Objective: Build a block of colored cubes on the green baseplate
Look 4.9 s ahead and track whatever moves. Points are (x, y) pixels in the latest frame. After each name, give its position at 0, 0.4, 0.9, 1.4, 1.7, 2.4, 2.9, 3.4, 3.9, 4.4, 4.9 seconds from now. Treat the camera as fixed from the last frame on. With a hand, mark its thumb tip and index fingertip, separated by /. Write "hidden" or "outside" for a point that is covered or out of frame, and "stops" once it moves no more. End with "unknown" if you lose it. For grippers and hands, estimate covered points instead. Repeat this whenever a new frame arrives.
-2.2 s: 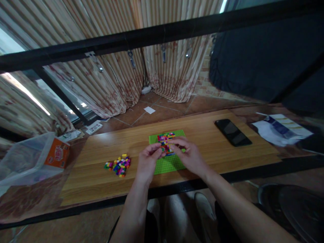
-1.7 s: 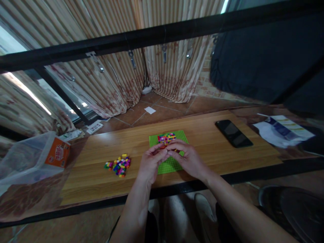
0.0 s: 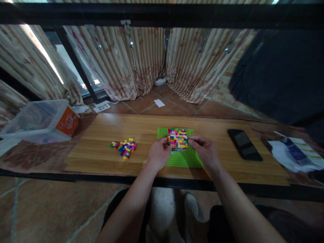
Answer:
yellow brick: hidden hidden hidden hidden hidden (174, 142) (179, 142) (195, 140) (187, 142) stops
left hand: (172, 146)/(173, 142) (173, 149)/(174, 147) (175, 154)/(172, 144) (129, 139)/(131, 132) (130, 142)/(134, 141) (171, 144)/(174, 140) (179, 145)/(181, 141) (168, 138)/(170, 136) (172, 141)/(173, 141) stops
right hand: (188, 140)/(188, 140) (185, 137)/(185, 138) (185, 138)/(184, 138) (192, 136)/(190, 135) (190, 137)/(189, 135) (177, 146)/(172, 139) (182, 146)/(175, 143) (196, 142)/(191, 140) (187, 144)/(184, 143) stops

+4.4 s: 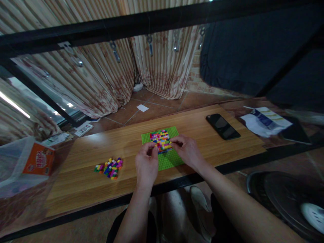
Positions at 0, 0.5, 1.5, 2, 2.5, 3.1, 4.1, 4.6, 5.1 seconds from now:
left hand: (156, 147)/(157, 146) (156, 148)/(158, 146) (159, 146)/(163, 144) (165, 146)/(165, 135) (166, 145)/(168, 141) (166, 144)/(168, 137) (166, 145)/(167, 139) (127, 155)/(128, 148) (119, 163)/(122, 158)
right hand: (173, 143)/(168, 144) (173, 143)/(168, 143) (169, 141)/(168, 140) (169, 139)/(167, 142) (169, 140)/(168, 142) (170, 138)/(168, 142) (168, 141)/(169, 141) (177, 135)/(176, 137) (175, 137)/(173, 137)

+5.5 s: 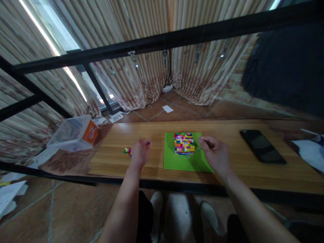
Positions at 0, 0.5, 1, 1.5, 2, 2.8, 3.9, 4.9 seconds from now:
left hand: (149, 146)/(152, 143) (184, 147)/(182, 140) (183, 145)/(180, 143) (179, 147)/(180, 144) (177, 147)/(179, 148) (179, 147)/(182, 147) (186, 147)/(187, 137) (182, 144)/(185, 143)
right hand: (200, 140)/(197, 141) (184, 148)/(178, 145) (202, 137)/(198, 137) (195, 144)/(191, 142) (190, 146)/(187, 145) (191, 145)/(190, 145) (191, 145)/(190, 144) (191, 144)/(187, 143)

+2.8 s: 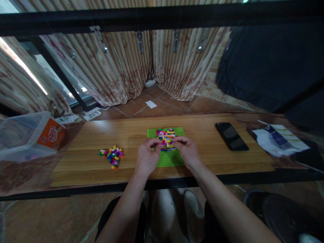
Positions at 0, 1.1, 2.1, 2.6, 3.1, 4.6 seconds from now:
left hand: (161, 145)/(163, 144) (168, 143)/(169, 134) (164, 141)/(166, 140) (165, 146)/(169, 144) (167, 147)/(171, 145) (120, 157)/(120, 158)

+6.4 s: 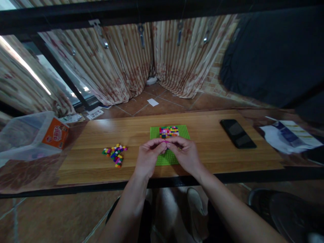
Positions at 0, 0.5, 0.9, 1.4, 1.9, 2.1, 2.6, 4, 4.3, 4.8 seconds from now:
pink brick: (166, 142) (178, 136) (179, 135) (181, 134) (170, 141) (169, 141) (170, 141) hidden hidden hidden
right hand: (166, 144)/(163, 143) (178, 136)/(178, 135) (181, 136)/(177, 134) (184, 132)/(184, 132) (171, 140)/(168, 141) (171, 140)/(169, 142) (171, 140)/(173, 138) (179, 135)/(178, 135) (177, 136)/(176, 135) (172, 138)/(172, 135)

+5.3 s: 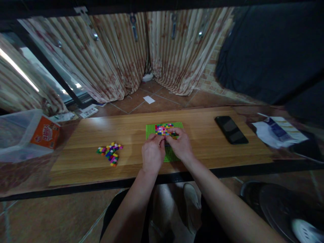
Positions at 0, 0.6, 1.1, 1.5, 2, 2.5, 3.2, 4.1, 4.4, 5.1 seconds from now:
left hand: (162, 140)/(166, 139) (160, 140)/(163, 138) (158, 137)/(161, 133) (163, 136)/(162, 132) (155, 142)/(160, 139) (159, 143)/(165, 140) (160, 143)/(164, 140) (123, 151)/(127, 149) (113, 160)/(117, 155) (117, 152)/(120, 153)
right hand: (168, 136)/(167, 132) (169, 132)/(169, 131) (171, 131)/(168, 129) (163, 135)/(158, 135) (164, 137)/(161, 139) (166, 137)/(163, 135) (167, 136)/(169, 126) (170, 131)/(175, 124) (170, 130)/(173, 125) (172, 130)/(171, 127)

